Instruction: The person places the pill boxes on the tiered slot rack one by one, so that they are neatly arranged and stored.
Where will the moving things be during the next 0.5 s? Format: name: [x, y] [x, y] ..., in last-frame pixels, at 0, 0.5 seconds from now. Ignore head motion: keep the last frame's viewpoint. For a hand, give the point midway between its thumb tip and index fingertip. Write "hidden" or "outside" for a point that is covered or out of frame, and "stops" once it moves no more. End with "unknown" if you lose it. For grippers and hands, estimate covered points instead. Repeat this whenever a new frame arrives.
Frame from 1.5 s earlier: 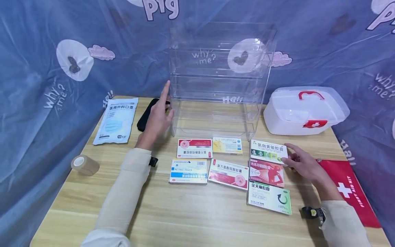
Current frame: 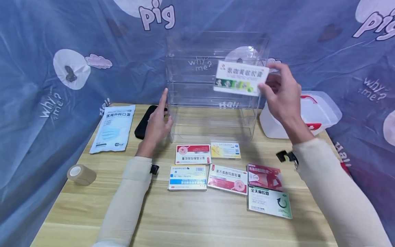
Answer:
white pill box with green picture strip: [241, 78] [229, 31]
right hand: [269, 74] [256, 22]

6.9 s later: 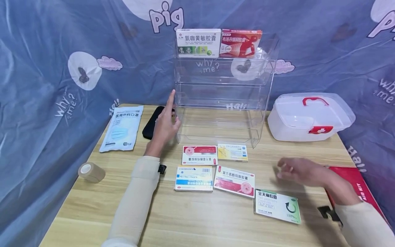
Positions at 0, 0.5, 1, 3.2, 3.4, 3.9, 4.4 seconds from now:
white and green pill box with circular arrow: [277, 207] [277, 207] [279, 201] [199, 70] stops
right hand: [284, 174] [296, 210] [297, 203] [219, 63] [217, 63] [227, 68] [246, 144]

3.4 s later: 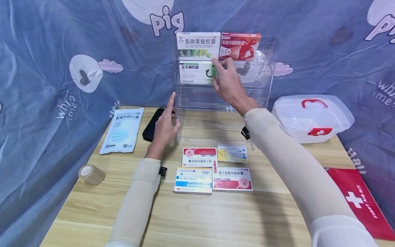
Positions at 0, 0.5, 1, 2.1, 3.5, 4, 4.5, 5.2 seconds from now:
white and red pill box: [232, 179] [232, 179] [232, 179] [240, 183] [254, 54] [244, 67] [237, 73] [238, 73]
right hand: [216, 65] [226, 71] [246, 145] [255, 180] [282, 47] [270, 55] [260, 60] [264, 75]

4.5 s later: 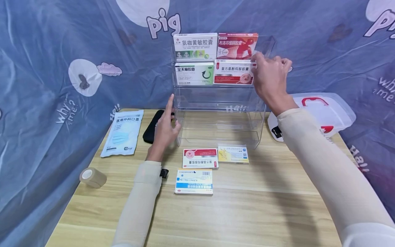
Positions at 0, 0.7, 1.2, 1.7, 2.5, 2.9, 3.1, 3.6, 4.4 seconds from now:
small white and yellow pill box: [233, 154] [233, 154] [233, 154] [241, 159] [248, 164] [243, 130] [241, 109] [230, 94] [204, 98]
right hand: [258, 60] [262, 75] [255, 159] [260, 162] [264, 161] [263, 127] [263, 107] [252, 88] [222, 93]

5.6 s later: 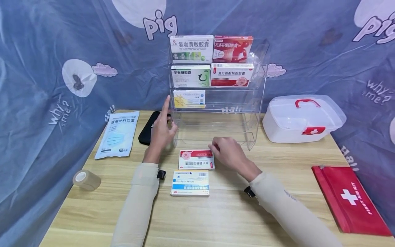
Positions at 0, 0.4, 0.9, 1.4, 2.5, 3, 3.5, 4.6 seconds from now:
white and red pill box: [196, 160] [198, 160] [221, 161] [224, 164] [233, 90] [229, 92] [226, 96] [226, 98]
right hand: [216, 150] [222, 165] [238, 158] [244, 160] [258, 84] [253, 85] [250, 89] [233, 121]

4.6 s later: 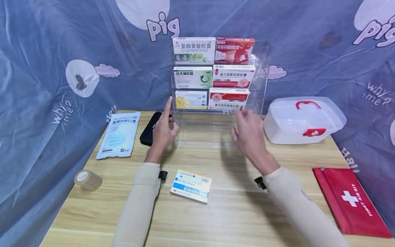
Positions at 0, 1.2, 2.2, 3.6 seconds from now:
white and blue pill box: [191, 187] [196, 190] [230, 114] hidden
right hand: [235, 121] [211, 186] [250, 113] unknown

